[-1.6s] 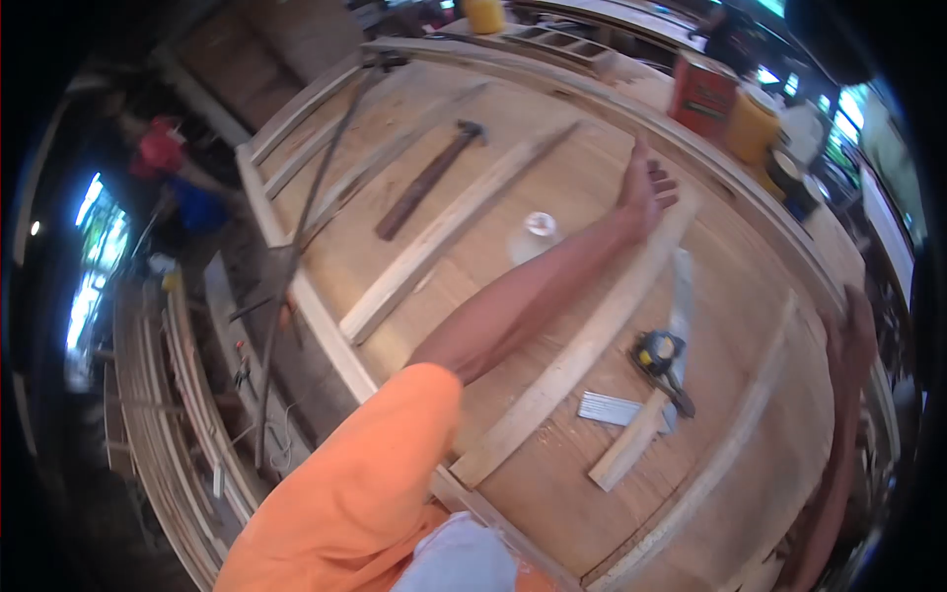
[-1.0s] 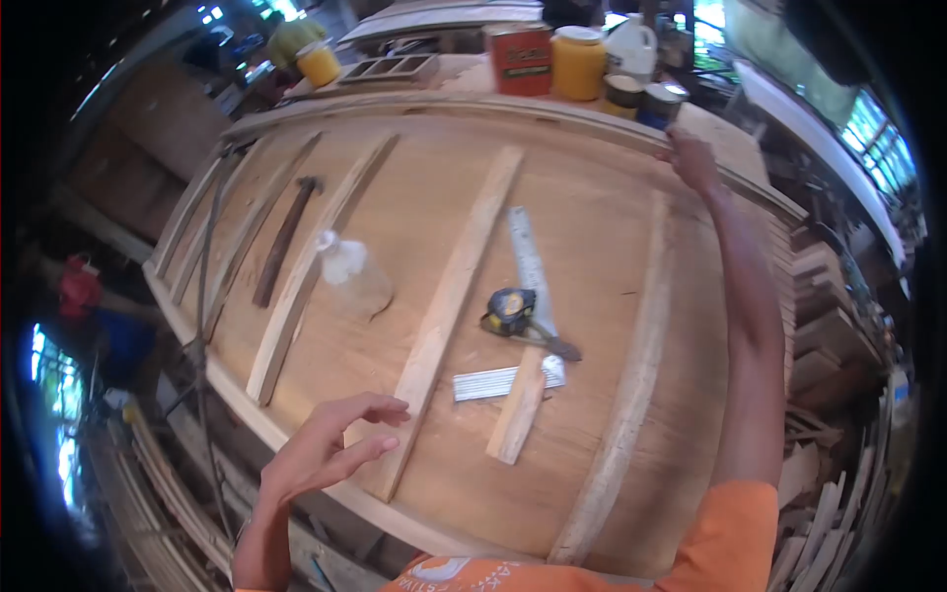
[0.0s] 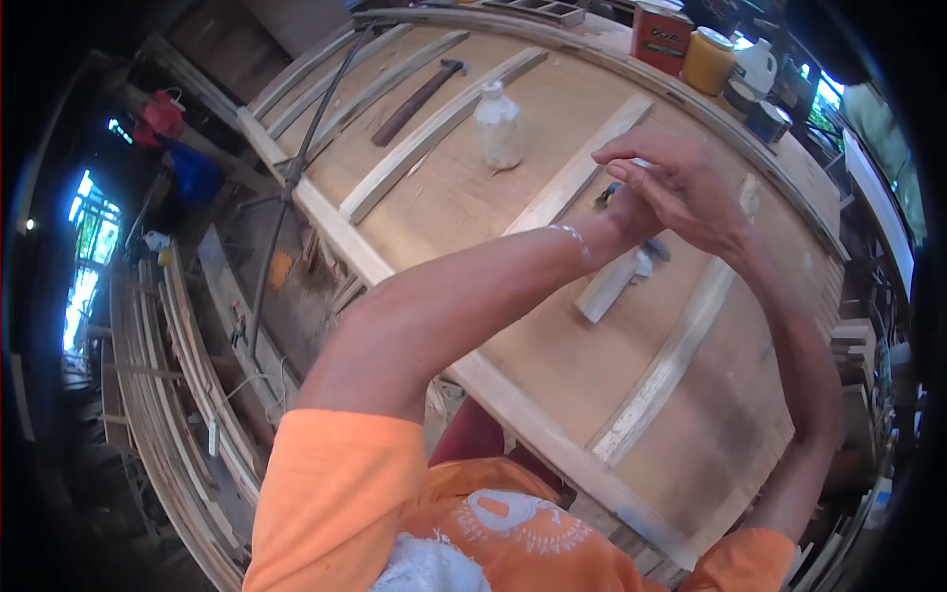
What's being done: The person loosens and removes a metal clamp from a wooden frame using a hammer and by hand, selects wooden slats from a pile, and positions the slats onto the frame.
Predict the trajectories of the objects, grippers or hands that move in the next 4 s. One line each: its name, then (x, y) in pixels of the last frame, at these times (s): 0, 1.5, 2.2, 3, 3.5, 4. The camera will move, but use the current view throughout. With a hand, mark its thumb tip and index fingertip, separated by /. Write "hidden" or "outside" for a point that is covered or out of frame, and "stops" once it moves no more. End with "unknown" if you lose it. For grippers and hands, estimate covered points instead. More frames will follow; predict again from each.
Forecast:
left hand: (684, 203)/(696, 180) (499, 525)/(508, 515) (489, 512)/(502, 499) (492, 516)/(505, 503) (497, 524)/(522, 522) (497, 511)/(520, 508)
right hand: (625, 167)/(614, 154) (441, 566)/(446, 565) (450, 578)/(453, 575) (442, 569)/(450, 574) (460, 587)/(463, 578) (424, 589)/(434, 558)

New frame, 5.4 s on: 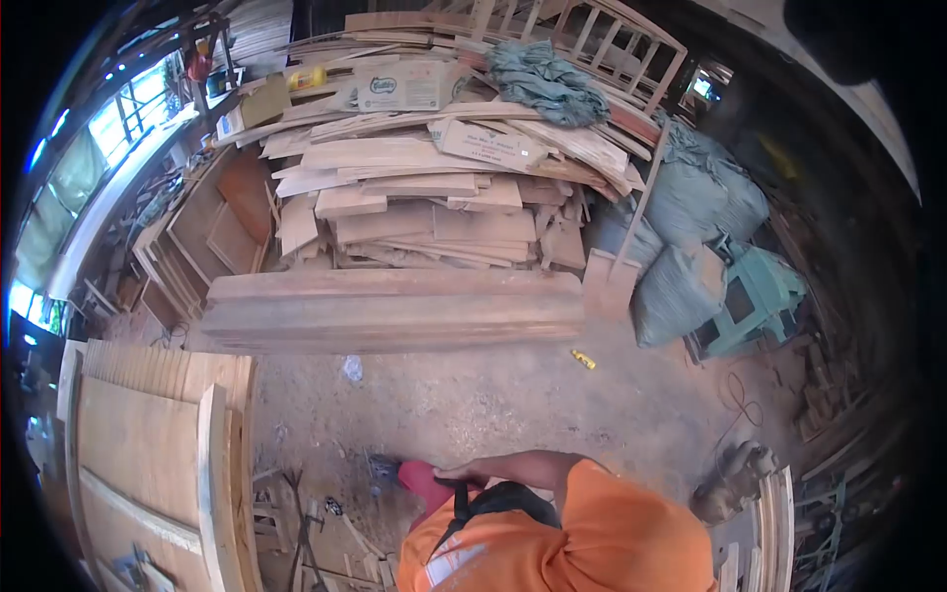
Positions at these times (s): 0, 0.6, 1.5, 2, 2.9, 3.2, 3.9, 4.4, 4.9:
left hand: (386, 548)/(381, 549) (407, 578)/(417, 575) outside outside unknown
right hand: (439, 464)/(441, 487) (428, 479)/(450, 478) (304, 563)/(320, 562) outside outside unknown

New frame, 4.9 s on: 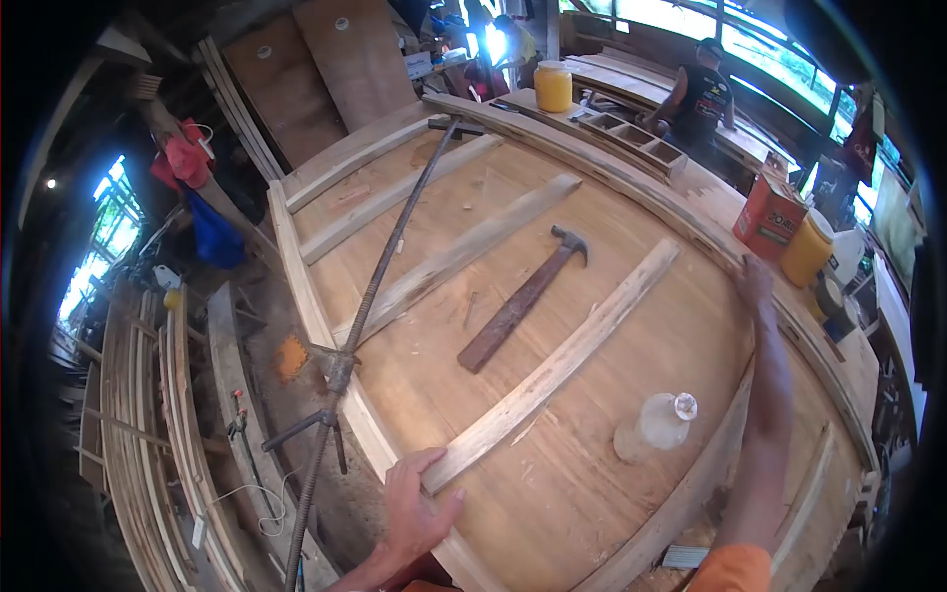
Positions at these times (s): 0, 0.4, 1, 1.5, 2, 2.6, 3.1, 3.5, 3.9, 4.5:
left hand: (456, 490)/(438, 451) (461, 491)/(443, 452) (457, 490)/(439, 453) (463, 488)/(446, 451) (464, 489)/(446, 451) (460, 494)/(438, 453) (466, 502)/(450, 462) (480, 461)/(460, 410) (572, 281)/(551, 248) (517, 232)/(504, 209)
right hand: (731, 261)/(745, 251) (726, 259)/(739, 251) (697, 238)/(720, 244) (691, 240)/(716, 245) (689, 241)/(714, 248) (715, 230)/(731, 223) (829, 275)/(831, 296) (816, 298)/(817, 318) (726, 271)/(732, 263) (601, 179)/(619, 160)

